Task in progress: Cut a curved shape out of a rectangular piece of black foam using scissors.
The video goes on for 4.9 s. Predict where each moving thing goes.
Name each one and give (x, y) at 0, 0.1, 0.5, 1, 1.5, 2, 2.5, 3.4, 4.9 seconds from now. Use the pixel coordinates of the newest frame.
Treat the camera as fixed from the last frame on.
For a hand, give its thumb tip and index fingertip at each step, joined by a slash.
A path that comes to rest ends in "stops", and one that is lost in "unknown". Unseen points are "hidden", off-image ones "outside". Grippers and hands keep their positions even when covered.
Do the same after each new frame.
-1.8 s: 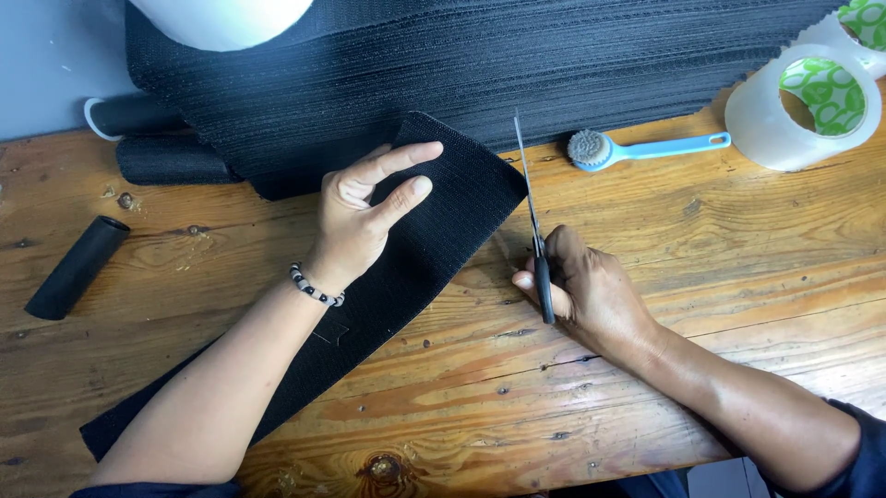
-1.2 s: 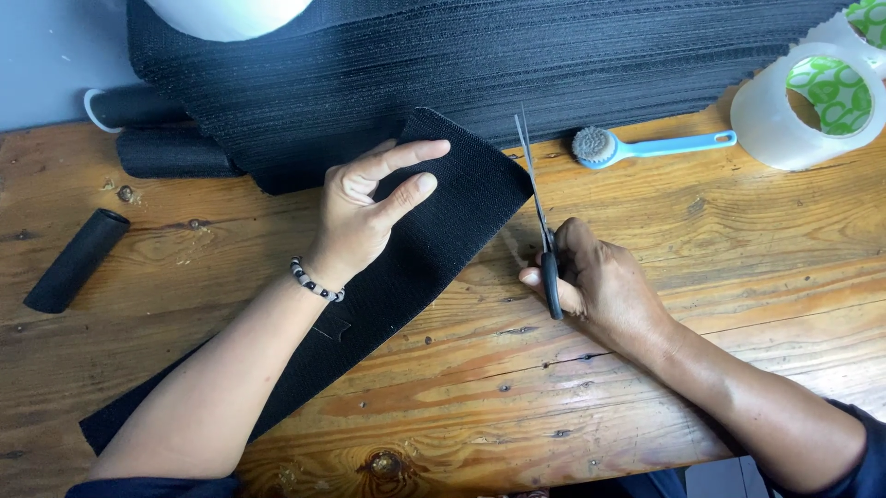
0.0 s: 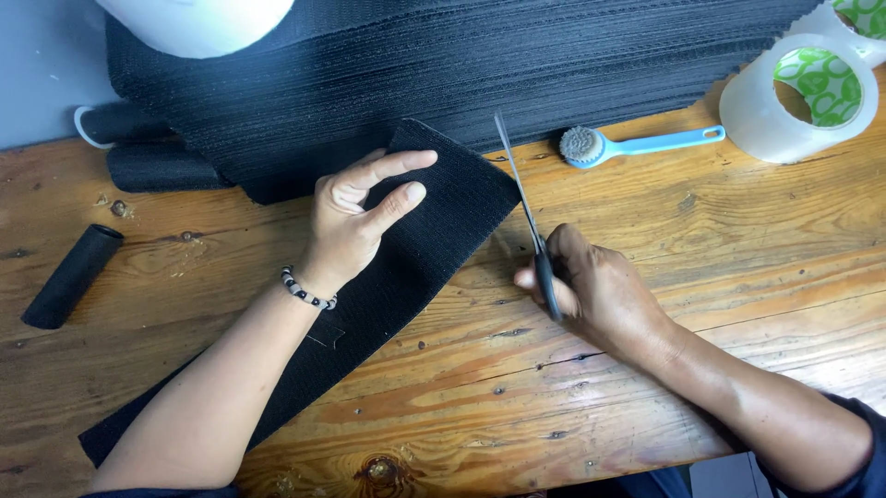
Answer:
black-handled scissors: (533, 228) (533, 225) (556, 209) (623, 185) (623, 191) (633, 202) stops
long black foam strip: (332, 317) (332, 315) (333, 313) (334, 311) (337, 328) (387, 347) (416, 312) (486, 245) (421, 232)
left hand: (421, 188)/(427, 160) (420, 188)/(427, 160) (420, 189)/(426, 162) (421, 190)/(424, 160) (464, 210)/(479, 193) (547, 242)/(571, 225) (556, 243)/(529, 185) (498, 89)/(451, 104) (202, 285)/(166, 264)
right hand: (525, 278)/(547, 269) (528, 273)/(549, 272) (549, 261)/(566, 257) (659, 223)/(672, 185) (668, 180)/(693, 178) (576, 227)/(586, 229) (622, 180)/(640, 189) (565, 366)/(513, 282) (633, 225)/(668, 212)

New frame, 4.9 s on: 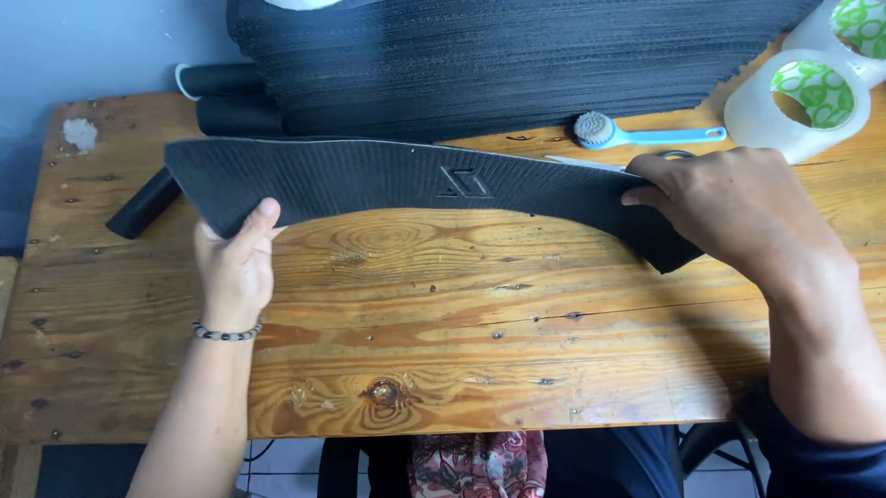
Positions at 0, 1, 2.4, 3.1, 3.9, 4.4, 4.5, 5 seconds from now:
long black foam strip: (450, 180) (462, 211) (417, 213) (421, 237) (419, 253) (455, 243) (453, 244) (431, 252)
left hand: (265, 205)/(241, 184) (276, 242)/(264, 228) (237, 248)/(209, 258) (222, 265)/(194, 286) (432, 196)/(476, 161) (502, 233)/(519, 189) (498, 239)/(514, 188) (465, 255)/(471, 196)
right hand: (635, 195)/(667, 186) (662, 205)/(673, 192) (633, 194)/(647, 195) (613, 214)/(599, 205) (601, 222)/(592, 216) (619, 209)/(620, 201) (617, 210)/(620, 202) (615, 218)/(616, 206)

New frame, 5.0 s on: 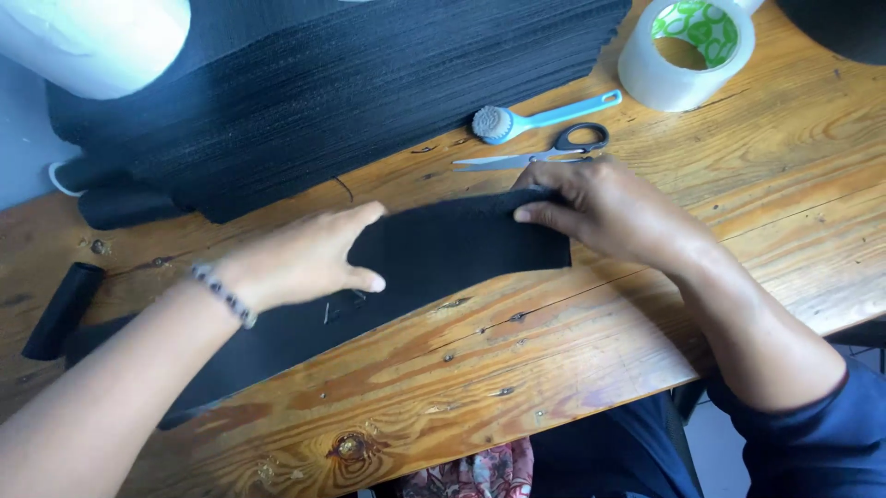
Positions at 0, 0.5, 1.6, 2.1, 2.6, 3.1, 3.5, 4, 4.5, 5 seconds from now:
long black foam strip: (346, 302) (331, 331) (335, 316) (339, 322) (321, 335) (321, 339) (317, 335) (320, 335) (318, 341) (304, 354)
left hand: (385, 293)/(382, 226) (467, 184)/(479, 99) (432, 206)/(424, 203) (426, 214)/(412, 211) (408, 226)/(385, 216) (411, 232)/(383, 216) (414, 239)/(383, 222) (414, 234)/(383, 234) (413, 236)/(384, 231) (410, 243)/(384, 228)
right hand: (520, 218)/(520, 205) (506, 239)/(518, 233) (469, 209)/(479, 213) (461, 212)/(474, 215) (453, 225)/(471, 230) (468, 225)/(485, 230) (467, 227)/(483, 232) (463, 231)/(479, 236) (464, 238)/(484, 245) (442, 247)/(468, 254)

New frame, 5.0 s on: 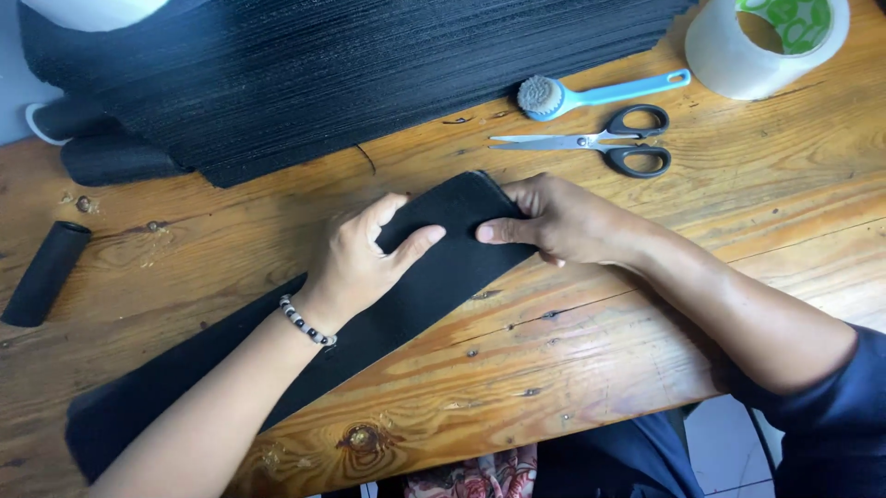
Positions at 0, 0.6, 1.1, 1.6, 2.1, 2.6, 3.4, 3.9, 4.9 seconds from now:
long black foam strip: (318, 343) (316, 360) (324, 343) (317, 342) (322, 340) (314, 331) (310, 329) (306, 329) (327, 338)
left hand: (440, 227)/(410, 208) (458, 220)/(445, 178) (464, 206)/(408, 234) (452, 216)/(390, 238) (452, 219)/(386, 240) (434, 197)/(364, 225) (426, 194)/(359, 221) (427, 194)/(364, 223) (431, 195)/(369, 223)
right hand: (476, 235)/(505, 245) (472, 242)/(492, 255) (474, 247)/(491, 255) (464, 235)/(477, 249) (481, 233)/(496, 244) (500, 229)/(492, 234) (489, 216)/(483, 225) (482, 216)/(484, 218) (503, 158)/(505, 164)

